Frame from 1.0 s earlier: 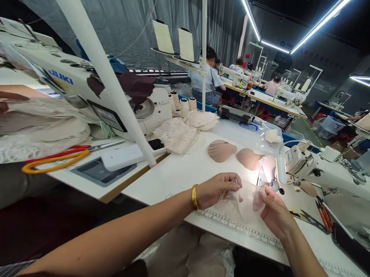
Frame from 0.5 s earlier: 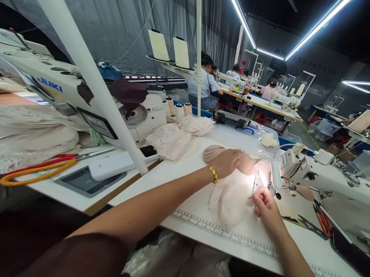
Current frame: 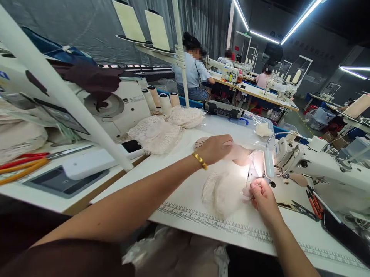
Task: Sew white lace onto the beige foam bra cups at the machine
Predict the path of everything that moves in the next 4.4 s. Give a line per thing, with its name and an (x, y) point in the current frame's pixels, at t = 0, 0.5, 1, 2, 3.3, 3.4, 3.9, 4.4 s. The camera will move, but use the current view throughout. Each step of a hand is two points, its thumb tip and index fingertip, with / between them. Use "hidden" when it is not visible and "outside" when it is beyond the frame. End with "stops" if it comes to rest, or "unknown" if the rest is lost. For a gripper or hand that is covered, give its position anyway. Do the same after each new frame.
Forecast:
white lace piece with sheer lining: (227, 192) (235, 206) (243, 180) (248, 187) (253, 185) (253, 185) (255, 175) (249, 160)
beige foam bra cup: (238, 155) (238, 195) hidden hidden hidden hidden hidden hidden
left hand: (237, 151)/(236, 147) (242, 203)/(252, 186) (240, 191)/(236, 194) (248, 187)/(245, 189) (254, 181)/(258, 183) (254, 181)/(258, 183) (253, 176)/(257, 180) (251, 171)/(250, 174)
right hand: (251, 182)/(252, 189) (246, 205)/(249, 195) (254, 195)/(243, 192) (263, 192)/(254, 191) (268, 189)/(260, 186) (268, 189)/(260, 186) (268, 188)/(260, 187) (265, 186)/(261, 189)

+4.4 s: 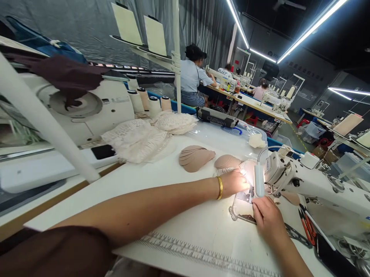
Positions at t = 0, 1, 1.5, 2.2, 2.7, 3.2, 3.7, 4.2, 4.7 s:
white lace piece with sheer lining: (240, 174) (230, 226) (232, 226) (234, 235) (241, 242) (244, 241) (243, 242) (243, 238) (243, 237)
beige foam bra cup: hidden (234, 229) (234, 229) (244, 219) (248, 218) stops
left hand: (242, 187)/(240, 191) (229, 211)/(233, 212) (237, 211)/(240, 210) (224, 224)/(227, 232) (230, 218)/(235, 228) (232, 217)/(238, 226) (233, 217)/(239, 227) (232, 215)/(238, 226) (230, 212)/(235, 220)
right hand: (256, 206)/(251, 209) (238, 229)/(250, 206) (240, 227)/(253, 206) (254, 211)/(246, 211) (261, 210)/(250, 210) stops

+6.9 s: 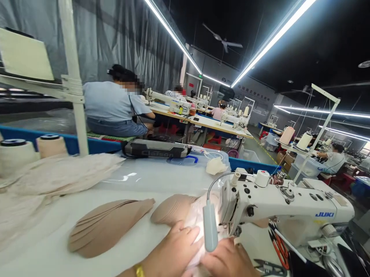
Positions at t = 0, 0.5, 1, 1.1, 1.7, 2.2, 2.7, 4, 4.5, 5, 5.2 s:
white lace piece with sheer lining: (198, 242) (211, 254) (210, 262) (211, 261) (208, 246) (208, 247) (207, 246) (207, 230) (207, 219) (192, 238) (194, 235)
beige foam bra cup: (198, 246) (211, 259) (210, 267) (211, 266) (208, 255) (208, 255) (207, 255) (207, 233) (207, 222) hidden hidden
lace-covered bra cup: (199, 209) (199, 209) (199, 209) (199, 209) (199, 209) (199, 209) (199, 209) (199, 209) (202, 207) (207, 211) (207, 211)
left hand: (194, 272)/(198, 258) outside (189, 269)/(206, 273) (191, 265)/(207, 271) (194, 258)/(209, 263) (192, 258)/(207, 262) (190, 261)/(205, 265) (207, 262)/(202, 264) (211, 199)/(211, 198) (191, 261)/(189, 271) (204, 260)/(203, 268)
right hand: outside/(204, 263) (240, 251)/(227, 255) (224, 259)/(217, 258) (226, 257)/(218, 255) (228, 251)/(219, 242) (234, 246)/(229, 243) (233, 248)/(229, 246) (226, 261)/(217, 260) (226, 257)/(219, 252) (225, 256)/(223, 261) (226, 255)/(222, 260)

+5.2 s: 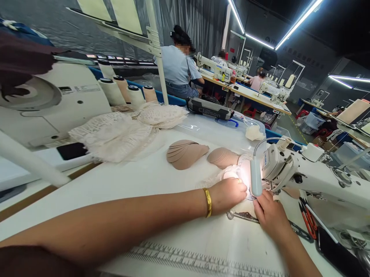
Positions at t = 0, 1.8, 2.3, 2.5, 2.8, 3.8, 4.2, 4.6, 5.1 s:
white lace piece with sheer lining: (234, 177) (148, 119) hidden hidden hidden hidden hidden hidden hidden
white lace piece with sheer lining: hidden hidden hidden hidden (176, 221) (219, 204) (219, 219) (216, 222) (215, 208)
left hand: (241, 196)/(240, 201) (152, 129)/(145, 124) unknown

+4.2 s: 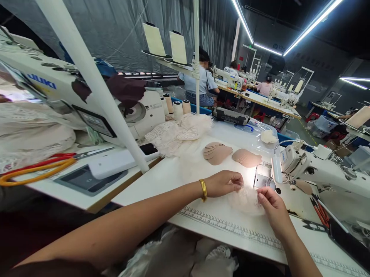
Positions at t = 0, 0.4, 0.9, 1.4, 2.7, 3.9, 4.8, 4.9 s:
white lace piece with sheer lining: (247, 200) (246, 200) (243, 192) (247, 210) (258, 193) stops
beige foam bra cup: (247, 158) (247, 158) (249, 158) (246, 195) hidden hidden hidden hidden
left hand: (240, 188)/(241, 189) (249, 186)/(240, 193) (241, 150)/(241, 154) (241, 187)/(239, 187) (252, 188)/(249, 192) (260, 193)/(253, 190) (262, 188)/(262, 187) (261, 186)/(262, 188)
right hand: (259, 193)/(254, 194) (257, 191)/(255, 199) (257, 186)/(252, 192) (263, 187)/(255, 189) (272, 197)/(262, 195) (272, 195)/(264, 192) (273, 195)/(265, 192) (273, 195)/(266, 194)

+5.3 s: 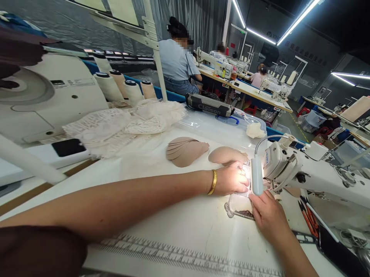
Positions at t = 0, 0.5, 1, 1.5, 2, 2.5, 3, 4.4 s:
white lace piece with sheer lining: (243, 183) (240, 173) (216, 217) (220, 222) (226, 223) (238, 229) (240, 242) (241, 222)
beige foam bra cup: hidden hidden (222, 222) (226, 226) (230, 226) (240, 221) (247, 217) hidden
left hand: (239, 186)/(242, 194) (254, 184)/(256, 176) (224, 221)/(231, 216) (223, 222)/(234, 205) (229, 208)/(230, 210) (234, 264)/(242, 255) (227, 215)/(229, 223) (229, 201)/(229, 203)
right hand: (257, 202)/(248, 200) (253, 201)/(248, 200) (225, 238)/(229, 217) (238, 229)/(250, 199) (241, 225)/(251, 199) (243, 231)/(247, 209) (258, 207)/(247, 209) (262, 206)/(252, 207)

